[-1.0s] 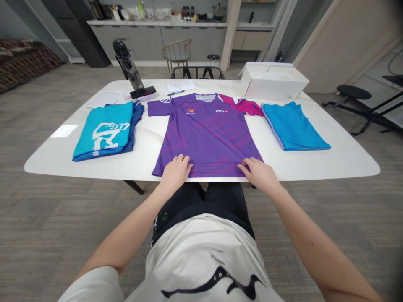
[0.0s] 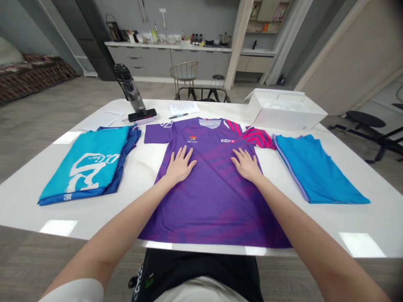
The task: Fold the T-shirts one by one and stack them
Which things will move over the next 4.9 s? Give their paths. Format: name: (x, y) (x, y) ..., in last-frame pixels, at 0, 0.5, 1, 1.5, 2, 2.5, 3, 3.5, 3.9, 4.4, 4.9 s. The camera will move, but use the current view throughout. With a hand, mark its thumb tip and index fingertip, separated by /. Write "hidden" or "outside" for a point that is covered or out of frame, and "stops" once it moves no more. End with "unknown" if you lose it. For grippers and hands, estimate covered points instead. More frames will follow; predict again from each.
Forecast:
left hand: (195, 161)/(193, 149) (201, 157)/(197, 146) (215, 138)/(211, 132) (214, 136)/(209, 130) (214, 136)/(209, 130) (215, 133)/(213, 129) (219, 130)/(218, 126) (226, 129)/(226, 126) (236, 126)/(236, 124) (234, 122)/(235, 122) (233, 117)/(233, 115)
right hand: (232, 158)/(233, 151) (225, 150)/(227, 143) (233, 138)/(236, 133) (231, 138)/(234, 133) (232, 138)/(236, 133) (237, 133)/(239, 130) (246, 132)/(246, 129) (258, 130)/(256, 129) (261, 130)/(263, 132) (262, 133)/(265, 135) (237, 112)/(245, 118)

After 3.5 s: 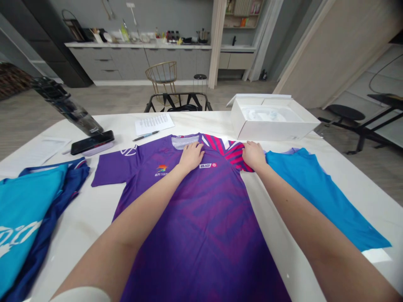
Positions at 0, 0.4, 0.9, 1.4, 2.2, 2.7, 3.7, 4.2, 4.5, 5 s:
purple T-shirt: (195, 201) (199, 203) (203, 203) (198, 201) (193, 207) (190, 209) (186, 206) (188, 209) stops
left hand: (204, 152)/(205, 146) (218, 144)/(218, 140) (215, 138)/(217, 136) (212, 135)/(212, 133) (188, 162)/(181, 147) (175, 150)/(175, 141) (158, 147)/(158, 142) (177, 166)/(176, 156) (175, 167)/(176, 156) (194, 203)/(199, 188)
right hand: (243, 148)/(242, 145) (247, 146)/(250, 147) (248, 152)/(253, 153) (211, 140)/(224, 144) (209, 144)/(207, 141) (206, 134)/(207, 135) (199, 137)/(200, 135) (194, 160)/(196, 151) (193, 178)/(193, 166) (198, 200)/(198, 186)

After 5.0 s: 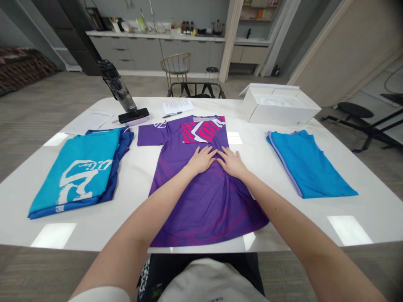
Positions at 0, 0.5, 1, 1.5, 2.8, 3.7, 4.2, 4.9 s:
purple T-shirt: (201, 178) (194, 172) (193, 176) (193, 181) (192, 184) (198, 174) (194, 174) (188, 165)
left hand: (215, 160)/(218, 152) (221, 178)/(227, 173) (231, 199)/(238, 196) (239, 214)/(240, 211) (212, 252)/(212, 244) (196, 179)/(197, 174) (188, 154)/(186, 145) (151, 125)/(153, 124)
right hand: (218, 159)/(216, 151) (231, 184)/(230, 176) (251, 209)/(250, 206) (251, 226)/(251, 220) (243, 249)/(237, 246) (218, 169)/(217, 167) (204, 142)/(204, 135) (185, 129)/(186, 128)

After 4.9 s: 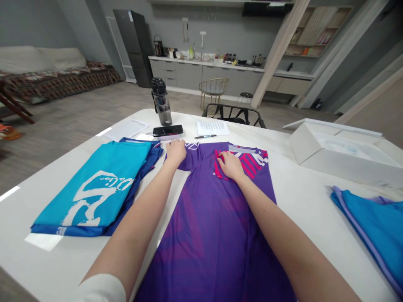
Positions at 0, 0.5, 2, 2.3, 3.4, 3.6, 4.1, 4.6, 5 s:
purple T-shirt: (214, 206) (211, 203) (231, 213) (235, 213) (236, 215) (234, 217) (235, 222) (241, 236) (238, 247)
left hand: (183, 146)/(184, 144) (173, 147)/(177, 146) (249, 154)/(244, 153) (255, 155)/(252, 155) (234, 150)/(234, 144) (239, 169)/(242, 164) (234, 190)/(236, 180) (221, 217)/(217, 209) (208, 231)/(206, 224)
right hand: (218, 158)/(219, 156) (208, 149)/(207, 148) (231, 146)/(231, 149) (251, 142)/(249, 154) (267, 164)/(265, 163) (267, 166)/(271, 158) (244, 182)/(244, 172) (229, 205)/(223, 199) (219, 223)/(212, 215)

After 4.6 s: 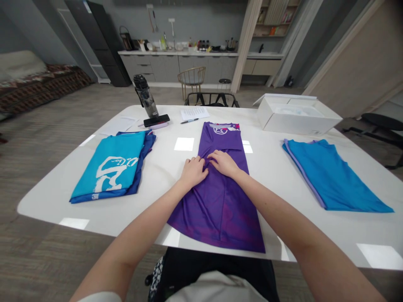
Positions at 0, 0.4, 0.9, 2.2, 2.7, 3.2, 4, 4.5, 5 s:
purple T-shirt: (222, 178) (219, 187) (218, 186) (227, 201) (231, 201) (231, 195) (227, 185) (232, 170) (227, 158)
left hand: (207, 169)/(204, 166) (199, 178)/(197, 175) (187, 190)/(185, 188) (211, 235)/(216, 228) (236, 247)/(231, 237) (217, 228)/(222, 225) (195, 227)/(203, 235) (213, 160)/(210, 162) (213, 155)/(210, 155)
right hand: (212, 161)/(207, 159) (206, 172)/(201, 170) (198, 181)/(195, 179) (218, 204)/(213, 197) (228, 209)/(221, 208) (226, 219)/(224, 213) (257, 220)/(254, 220) (249, 169)/(251, 171) (237, 161)/(241, 164)

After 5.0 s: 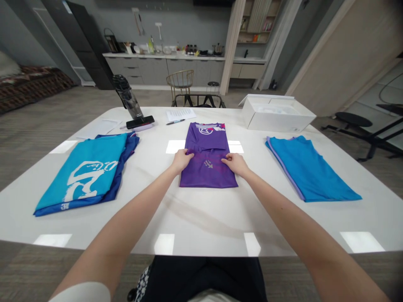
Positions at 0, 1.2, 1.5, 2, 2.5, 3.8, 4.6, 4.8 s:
purple T-shirt: (208, 156) (208, 132) (209, 136) (208, 138) (208, 138) (208, 138) (207, 143) (207, 143)
left hand: (197, 155)/(194, 155) (193, 115)/(194, 116) (203, 125)/(206, 121) (206, 127)/(202, 123) (204, 128)/(205, 130) (207, 149)/(208, 143) (180, 164)/(186, 160) (181, 161)/(185, 160)
right hand: (222, 159)/(226, 162) (225, 118)/(225, 121) (217, 123)/(218, 120) (214, 126)/(219, 122) (208, 130)/(209, 127) (209, 148)/(209, 142) (230, 164)/(227, 161) (231, 163)/(229, 164)

